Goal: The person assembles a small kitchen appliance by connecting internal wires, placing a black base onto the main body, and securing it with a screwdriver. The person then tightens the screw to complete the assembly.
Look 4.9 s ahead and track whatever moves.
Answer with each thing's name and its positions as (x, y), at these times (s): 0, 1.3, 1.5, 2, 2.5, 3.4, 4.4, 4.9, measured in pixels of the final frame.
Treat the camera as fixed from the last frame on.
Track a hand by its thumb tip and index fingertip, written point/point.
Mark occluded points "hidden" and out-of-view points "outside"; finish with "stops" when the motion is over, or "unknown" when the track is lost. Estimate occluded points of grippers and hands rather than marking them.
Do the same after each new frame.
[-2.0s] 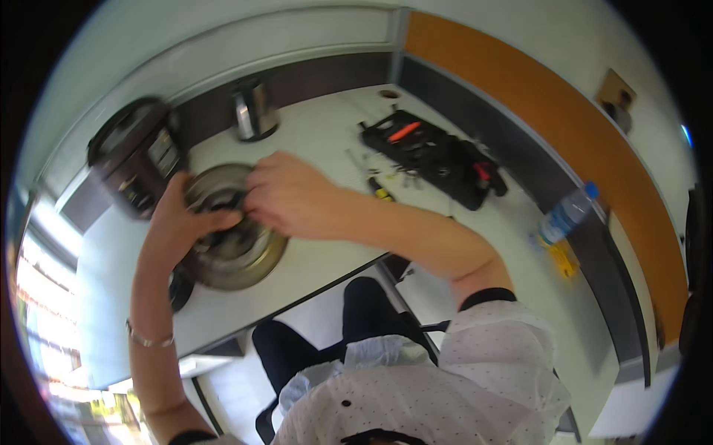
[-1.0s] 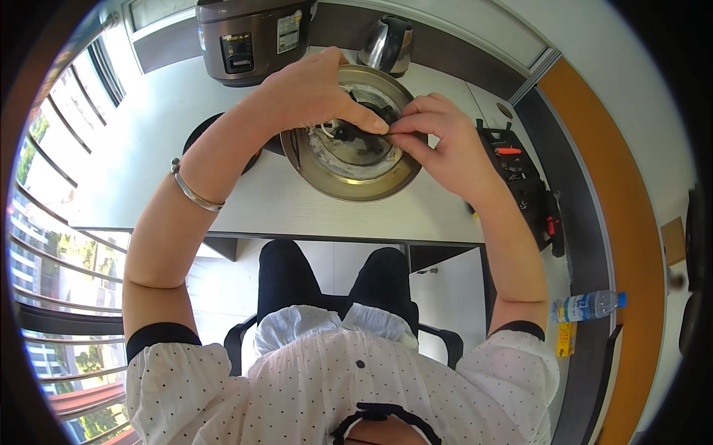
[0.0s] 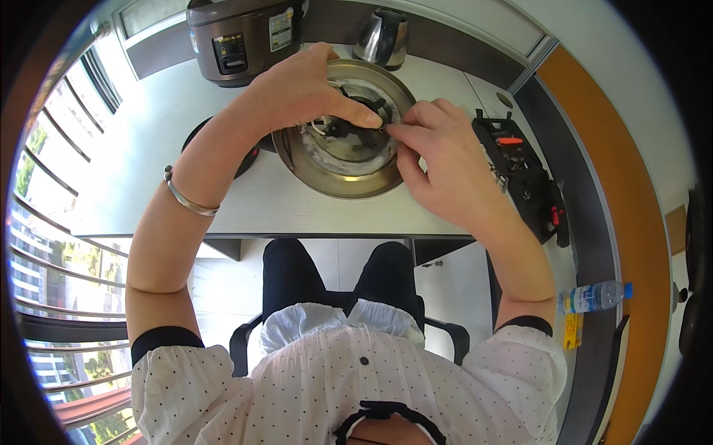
right hand: (406, 149)/(395, 133) (401, 164)/(397, 143) (403, 153)/(397, 132) (399, 143)/(392, 136) (401, 137)/(400, 136) (397, 135)/(400, 133) (405, 161)/(398, 142) (406, 172)/(399, 151)

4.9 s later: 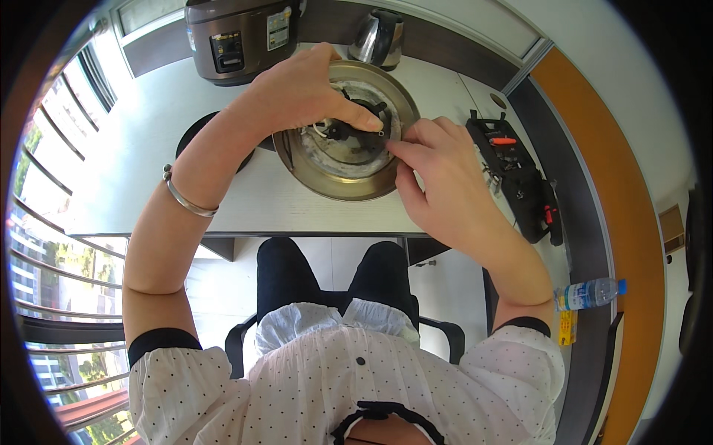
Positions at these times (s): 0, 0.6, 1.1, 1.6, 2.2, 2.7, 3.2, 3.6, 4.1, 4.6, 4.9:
right hand: (403, 171)/(396, 150) (401, 163)/(396, 139) (399, 164)/(393, 137) (394, 147)/(391, 140) (393, 136)/(394, 134) (397, 141)/(396, 139) (393, 139)/(397, 141) (399, 139)/(398, 136) (402, 149)/(397, 142) (402, 157)/(396, 143) (401, 169)/(395, 153)

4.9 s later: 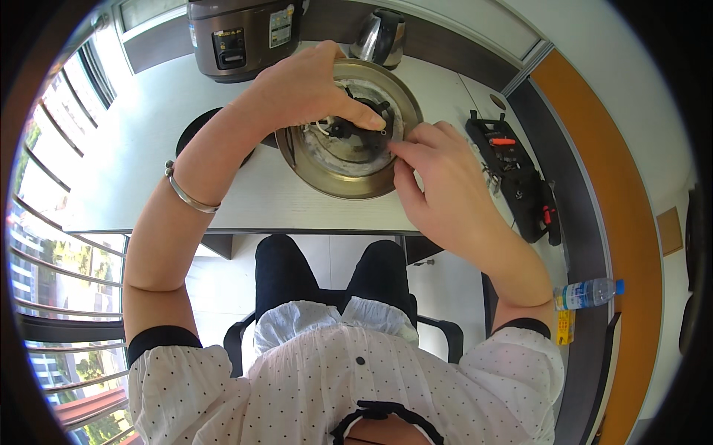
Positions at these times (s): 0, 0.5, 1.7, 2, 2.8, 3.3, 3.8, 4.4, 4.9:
right hand: (403, 167)/(397, 151) (406, 160)/(395, 136) (403, 166)/(394, 140) (398, 178)/(394, 149) (396, 174)/(396, 141) (401, 167)/(399, 139) (398, 176)/(396, 145) (395, 176)/(393, 143) (391, 175)/(390, 145)

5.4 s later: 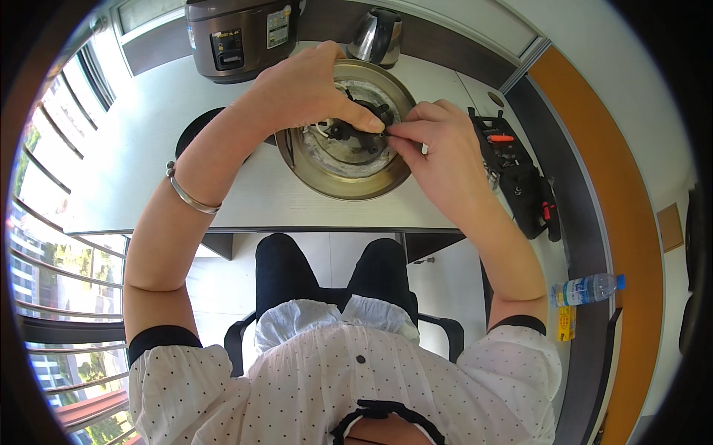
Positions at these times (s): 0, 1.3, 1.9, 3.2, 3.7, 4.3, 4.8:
steel electric kettle with exposed wiring: (348, 130) (348, 130) (345, 131) (345, 155) (351, 146) (343, 145) (341, 143)
left hand: (371, 128)/(334, 67) (364, 128)/(334, 66) (365, 130)/(333, 69) (345, 165)/(321, 91) (333, 145)/(321, 94) (309, 138)/(302, 93) (290, 166)/(269, 136)
right hand: (397, 142)/(395, 136) (391, 144)/(394, 137) (388, 143)/(388, 140) (387, 187)/(407, 154) (391, 178)/(410, 146) (388, 171)/(398, 151) (396, 166)/(391, 155)

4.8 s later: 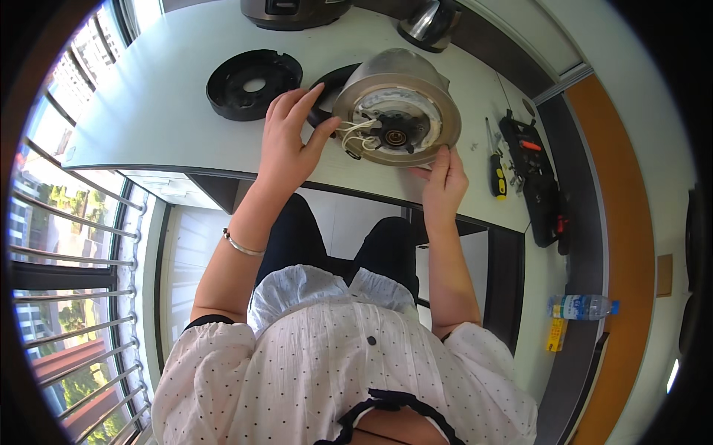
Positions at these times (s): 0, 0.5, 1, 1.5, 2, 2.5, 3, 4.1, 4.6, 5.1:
steel electric kettle with exposed wiring: (394, 111) (398, 106) (392, 98) (392, 97) (393, 96) (382, 88) (381, 88) (394, 97) (409, 77) (405, 83)
left hand: (337, 122)/(322, 85) (335, 122)/(328, 103) (332, 92)/(316, 77) (346, 127)/(332, 119) (356, 120)/(356, 132) (348, 117)/(341, 121) (337, 117)/(314, 117) (355, 119)/(342, 130) (369, 95)/(352, 112) (365, 101)/(350, 117)
right hand: (442, 147)/(436, 135) (443, 142)/(436, 130) (432, 133)/(437, 117) (432, 131)/(428, 124) (432, 127)/(412, 130) (424, 126)/(409, 133) (416, 134)/(412, 139) (432, 136)/(420, 147) (452, 112)/(439, 129) (451, 119)/(436, 138)

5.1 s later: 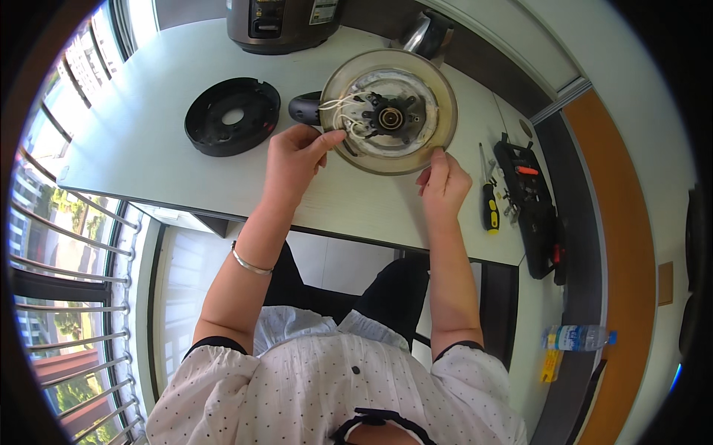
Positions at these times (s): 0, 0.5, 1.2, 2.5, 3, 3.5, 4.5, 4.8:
steel electric kettle with exposed wiring: (388, 112) (382, 114) (385, 117) (381, 123) stops
left hand: (344, 134)/(329, 151) (335, 137)/(318, 154) (342, 139)/(325, 156) (345, 159)/(317, 167) (331, 165)/(298, 165) (434, 295)/(437, 277) (392, 304)/(386, 285) (324, 186)/(334, 168)
right hand: (437, 149)/(423, 170) (428, 154)/(422, 178) (434, 156)/(422, 172) (429, 158)/(419, 172) (420, 162)/(416, 173) (426, 159)/(418, 171) stops

